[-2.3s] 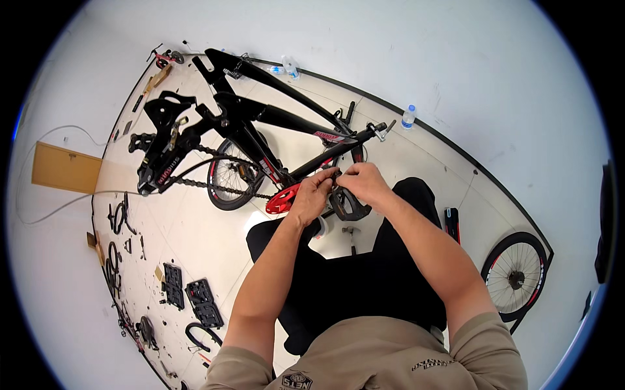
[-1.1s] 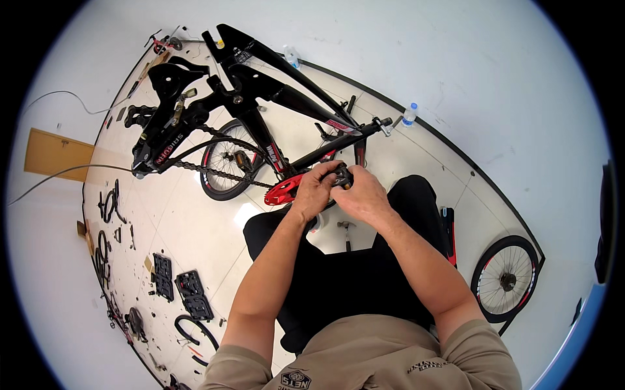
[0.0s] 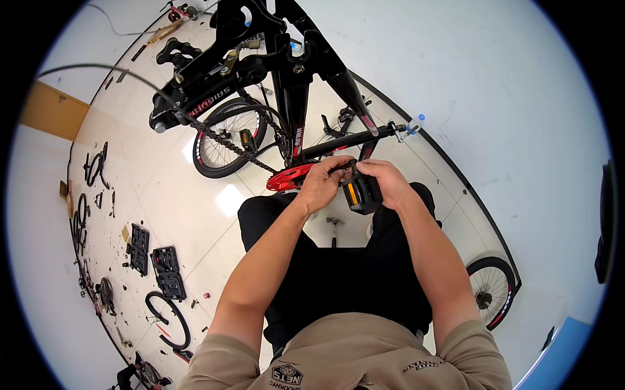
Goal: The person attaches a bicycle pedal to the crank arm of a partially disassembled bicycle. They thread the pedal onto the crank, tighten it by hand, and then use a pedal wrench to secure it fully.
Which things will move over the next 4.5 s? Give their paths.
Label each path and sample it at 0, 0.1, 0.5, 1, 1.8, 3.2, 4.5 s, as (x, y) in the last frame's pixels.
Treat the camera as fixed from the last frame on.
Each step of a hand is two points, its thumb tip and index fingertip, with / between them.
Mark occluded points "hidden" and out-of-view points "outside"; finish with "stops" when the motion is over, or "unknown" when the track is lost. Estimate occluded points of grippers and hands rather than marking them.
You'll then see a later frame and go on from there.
right hand: (358, 164)/(350, 169) (362, 165)/(359, 167) (358, 166)/(361, 168) (361, 164)/(349, 169) (358, 170)/(359, 175) (363, 164)/(357, 173) (359, 169)/(365, 176)

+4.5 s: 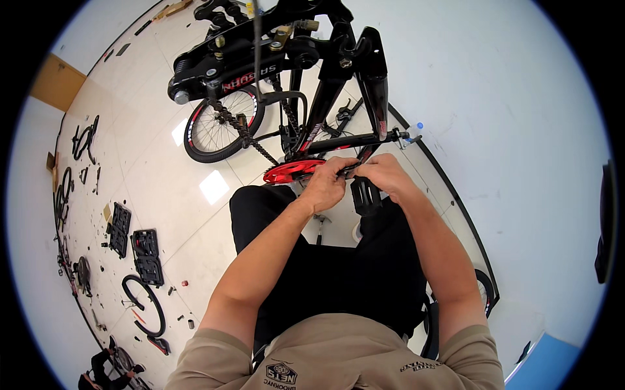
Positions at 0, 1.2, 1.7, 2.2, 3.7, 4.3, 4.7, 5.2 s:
black bicycle pedal with orange reflectors: (366, 196) (361, 193) (353, 194) (353, 193) (357, 198) (342, 187) (304, 184) (302, 182)
black bicycle frame with red chainring: (315, 125) (305, 125) (292, 124) (292, 124) (297, 130) (299, 124) (301, 115) (298, 109)
left hand: (342, 178)/(355, 161) (341, 175)/(350, 161) (334, 178)/(343, 163) (332, 178)/(343, 163) (336, 180)/(348, 165) (325, 168)/(336, 152) (306, 146)/(315, 152) (303, 145)/(301, 143)
right hand: (359, 170)/(363, 178) (382, 161)/(365, 171) (378, 164)/(363, 171) (373, 166)/(358, 172) (351, 171)/(351, 175) (374, 163)/(356, 171) (361, 177)/(354, 181) (360, 176)/(356, 177)

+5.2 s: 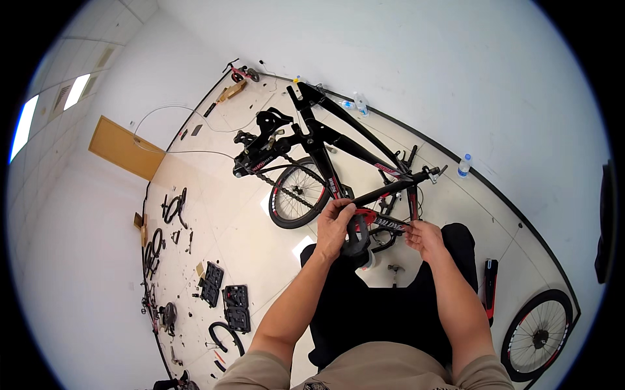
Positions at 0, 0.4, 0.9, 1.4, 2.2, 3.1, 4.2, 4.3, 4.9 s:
black bicycle pedal with orange reflectors: (355, 235) (354, 236) (354, 233) (339, 233) (344, 231) (352, 232) stops
left hand: (351, 205)/(351, 204) (347, 206)/(342, 205) (347, 203)/(332, 195) (338, 202)/(332, 192) (336, 206)/(332, 195) (342, 204)/(338, 193) (340, 204)/(340, 187) stops
right hand: (413, 222)/(411, 224) (412, 220)/(409, 222) (409, 218)/(406, 219) (408, 217)/(405, 219) (409, 218)/(406, 219) (397, 211)/(392, 213) (373, 233)/(365, 232) (372, 233)/(364, 233) (375, 229)/(370, 224)

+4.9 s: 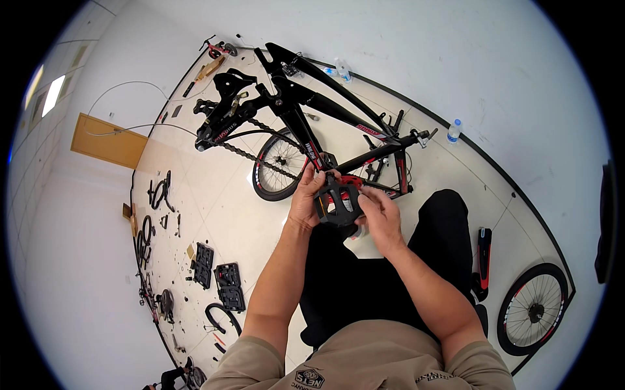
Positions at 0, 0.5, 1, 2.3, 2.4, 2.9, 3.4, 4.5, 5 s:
left hand: (322, 172)/(323, 155) (324, 171)/(325, 156) (323, 172)/(324, 156) (324, 172)/(325, 156) (324, 172)/(325, 157) (322, 172)/(323, 158) (324, 170)/(320, 160) (325, 172)/(318, 159) (335, 174)/(328, 161)
right hand: (361, 198)/(356, 193) (356, 212)/(354, 204) (347, 215)/(351, 195) (369, 198)/(359, 192) (368, 198)/(359, 192) (366, 201)/(359, 198) (365, 219)/(359, 221) (354, 225)/(353, 221) (360, 220)/(356, 217)

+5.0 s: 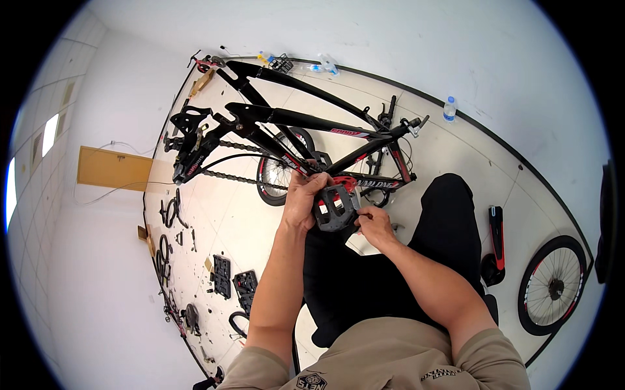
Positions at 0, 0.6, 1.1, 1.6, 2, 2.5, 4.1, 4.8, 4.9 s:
black bicycle pedal with orange reflectors: (334, 208) (333, 203) (330, 202) (337, 200) (345, 203) (352, 200) (378, 190) (369, 189) (369, 189)
black bicycle frame with red chainring: (306, 155) (306, 150) (307, 149) (309, 146) (313, 149) (322, 146) (338, 133) (331, 139) (331, 139)
left hand: (325, 175)/(317, 163) (318, 173)/(317, 158) (320, 172)/(319, 159) (320, 173)/(319, 158) (322, 179)/(312, 162) (330, 190)/(333, 183) (355, 181)/(350, 175) stops
right hand: (362, 216)/(358, 212) (353, 210)/(351, 190) (339, 217)/(342, 197) (334, 176)/(334, 186) (336, 177)/(329, 183) (343, 174)/(334, 183) (361, 167)/(378, 170) (354, 159)/(357, 171) (352, 158)/(355, 170)

